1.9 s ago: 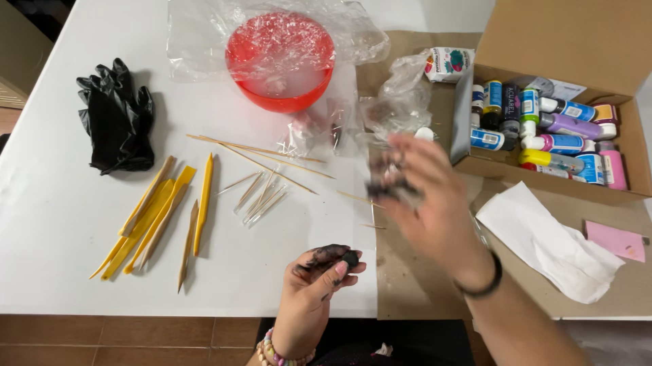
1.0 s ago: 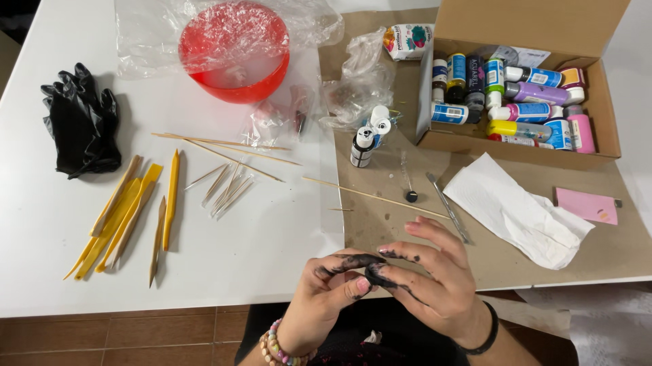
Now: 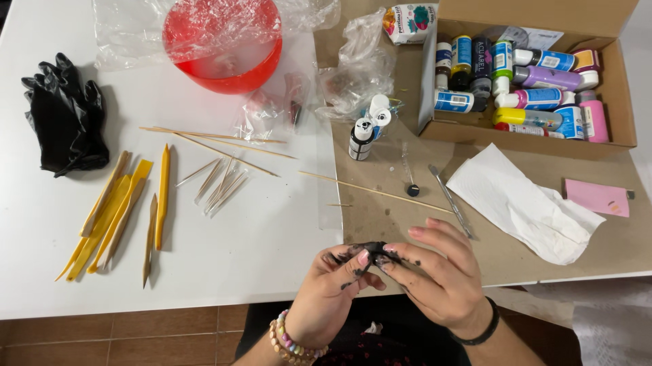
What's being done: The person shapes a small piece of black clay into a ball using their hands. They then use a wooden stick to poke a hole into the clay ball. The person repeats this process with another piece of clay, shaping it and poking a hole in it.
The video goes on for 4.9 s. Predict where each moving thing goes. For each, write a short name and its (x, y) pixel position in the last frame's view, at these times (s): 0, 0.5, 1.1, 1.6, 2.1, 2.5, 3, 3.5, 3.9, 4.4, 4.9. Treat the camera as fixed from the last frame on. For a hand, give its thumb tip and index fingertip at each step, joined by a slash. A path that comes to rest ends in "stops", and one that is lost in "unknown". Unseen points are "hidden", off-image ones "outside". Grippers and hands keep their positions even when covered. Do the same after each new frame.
black clay piece: (374, 251) (381, 259) (379, 261) (381, 258) (382, 270) (388, 273) (383, 269) (380, 270) (379, 269) (386, 273) (387, 275)
left hand: (368, 254)/(380, 258) (373, 263)/(376, 262) (376, 251)/(380, 263) (383, 262)/(380, 259) (383, 271)/(382, 266) (388, 279)/(364, 270) (386, 280)/(388, 271) (387, 286)/(385, 278) (386, 277)/(386, 274) (392, 287)/(393, 276) (388, 279)/(387, 275)
right hand: (395, 264)/(384, 261) (392, 261)/(391, 248) (394, 264)/(390, 252) (393, 273)/(397, 252) (393, 274)/(395, 262) (391, 284)/(398, 267) (395, 274)/(388, 272) (390, 277)/(384, 272) (389, 278)/(385, 269) (392, 277)/(400, 270) (394, 288)/(393, 274)

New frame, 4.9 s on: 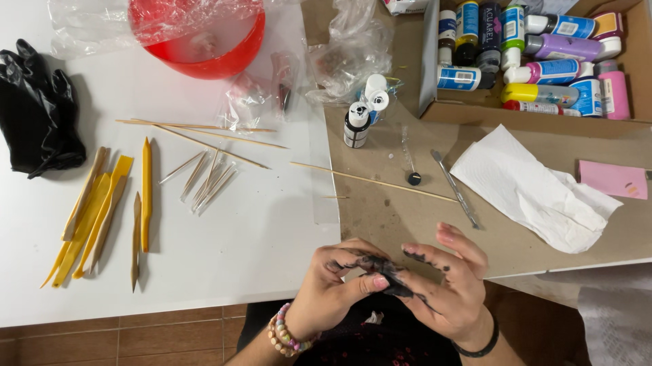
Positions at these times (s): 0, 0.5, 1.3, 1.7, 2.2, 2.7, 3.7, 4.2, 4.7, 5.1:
black clay piece: (388, 274) (393, 274) (401, 270) (404, 266) (390, 263) (386, 232) stops
left hand: (388, 280)/(388, 275) (392, 279)/(398, 278) (365, 314)/(391, 263) (373, 333)/(402, 266) (386, 265)/(384, 258) (385, 233)/(385, 234) (404, 312)/(379, 262) (402, 316)/(385, 247) (381, 273)/(367, 245) (369, 261)/(357, 245)
right hand: (396, 288)/(394, 272) (389, 278)/(408, 268) (403, 281)/(415, 260) (399, 278)/(414, 254) (398, 271)/(403, 256) (424, 245)/(434, 233) (446, 238)/(441, 228) (387, 222)/(381, 203) (343, 203)/(352, 191) (344, 177)/(362, 183)

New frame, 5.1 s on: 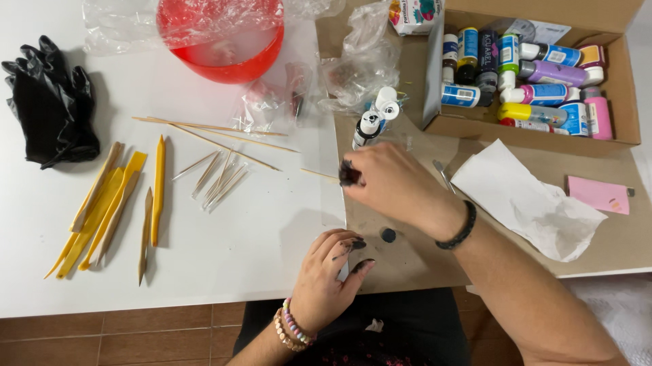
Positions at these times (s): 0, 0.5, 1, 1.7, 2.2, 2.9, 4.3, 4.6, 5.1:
black clay piece: (388, 235) (388, 235) (388, 235) (388, 235) (388, 235) (387, 237) (383, 247) stops
short wooden toothpick: hidden hidden hidden (366, 183) (399, 232) (416, 238) (399, 265) stops
left hand: (373, 261)/(361, 245) (358, 254)/(349, 242) (353, 253)/(344, 240) (356, 253)/(353, 246) (387, 255)/(378, 233) (387, 243)/(387, 238) (385, 253)/(369, 231) (385, 254)/(367, 229) (386, 256)/(374, 241)
right hand: (351, 181)/(369, 187) (256, 11)/(233, 10) (255, 28)/(236, 24) (376, 188)/(387, 170) (410, 239)/(407, 217) (430, 243)/(428, 235) (398, 276)/(421, 272) stops

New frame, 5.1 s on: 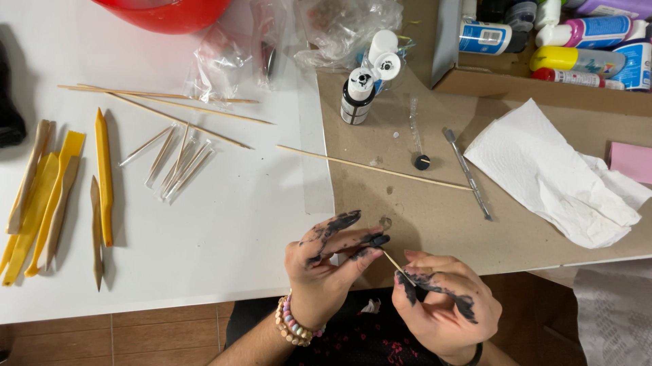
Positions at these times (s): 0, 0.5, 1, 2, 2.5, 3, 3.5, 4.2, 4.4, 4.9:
black clay piece: (378, 240) (377, 236) (378, 237) (381, 239) (383, 240) (389, 255) (395, 276) (398, 279) stops
short wooden toothpick: (396, 264) (393, 257) (394, 255) (397, 256) (398, 255) (407, 257) (409, 263) (413, 272) stops
left hand: (382, 251)/(367, 234) (380, 247)/(371, 232) (380, 247)/(365, 232) (382, 248)/(364, 240) (383, 246)/(361, 239) (388, 275)/(384, 255) (404, 297)/(391, 276) (409, 295)/(400, 280) (408, 295)/(399, 281) (412, 299)/(403, 276)
right hand: (394, 275)/(424, 276) (395, 268)/(433, 269) (393, 263)/(427, 268) (394, 260)/(422, 266) (395, 261)/(423, 261) (409, 265)/(442, 251) (407, 269)/(407, 257) (420, 267)/(414, 259) (414, 270)/(418, 261) (419, 271)/(413, 261)

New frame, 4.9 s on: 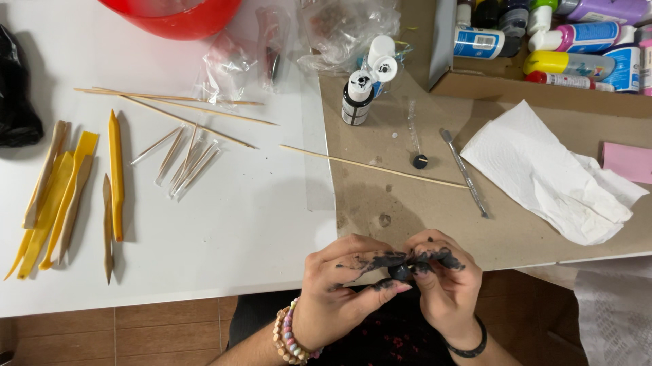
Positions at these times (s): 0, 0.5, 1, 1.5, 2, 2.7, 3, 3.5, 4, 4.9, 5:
black clay piece: (400, 271) (400, 271) (402, 271) (404, 270) (397, 256) (395, 280) (392, 289) (399, 291) (402, 288) (409, 264) (410, 264)
short wooden toothpick: (411, 267) (407, 268) (404, 268) (401, 269) (406, 261) (408, 280) (401, 279) (404, 277) (405, 273) hidden hidden
left hand: (409, 287)/(400, 265) (410, 285)/(399, 273) (410, 285)/(399, 272) (412, 289)/(401, 273) (387, 257)/(381, 256) (387, 282)/(387, 272) (393, 290)/(395, 282) (394, 299)/(391, 288) (398, 302)/(392, 288) (385, 281)/(369, 276) (373, 271)/(357, 273)
right hand: (417, 263)/(411, 254) (409, 264)/(414, 256) (416, 264)/(409, 265) (420, 264)/(411, 278) (407, 265)/(406, 264) (405, 287)/(410, 269) (416, 320)/(436, 282) (401, 305)/(413, 290) (410, 298)/(415, 273) (408, 260)/(396, 270) (409, 259)/(395, 258)

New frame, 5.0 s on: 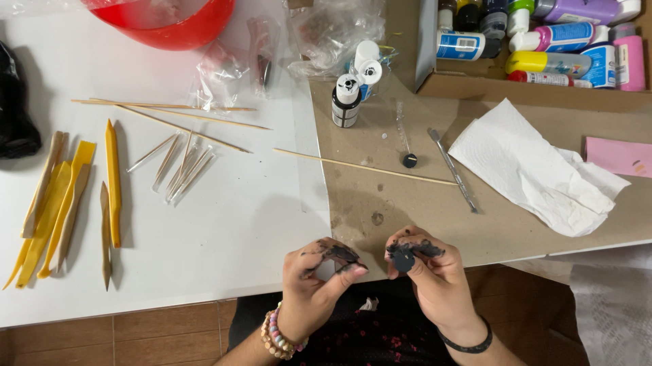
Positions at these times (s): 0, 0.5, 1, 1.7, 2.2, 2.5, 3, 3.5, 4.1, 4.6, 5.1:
black clay piece: (403, 260) (439, 166) (424, 154) (427, 159) (426, 161) (426, 169) (422, 138) (423, 124) stops
short wooden toothpick: hidden hidden hidden (430, 160) (435, 163) (434, 175) (429, 138) (429, 135) (428, 132) (428, 132) hidden
black clay disc with a toothpick in it: (410, 161) (410, 161) (410, 161) (410, 161) (410, 161) (410, 161) (410, 161) (410, 161) (410, 161) (414, 160) (428, 137)
left hand: (367, 267)/(352, 270) (346, 257)/(349, 258) (348, 256)/(343, 263) (350, 254)/(346, 257) (348, 255)/(349, 256) (349, 255)/(348, 256) (349, 255)/(348, 256) (351, 256)/(348, 258) (352, 255)/(350, 258) (354, 259)/(350, 261) (381, 157)/(382, 150)
right hand: (403, 255)/(389, 255) (448, 161)/(458, 157) (429, 152)/(441, 145) (463, 167)/(472, 175) (439, 166)/(466, 193) (443, 181)/(446, 183) (433, 142)/(456, 168) (433, 123)/(455, 146) (424, 172)/(431, 155) (430, 161)/(435, 158) (448, 136)/(455, 127)

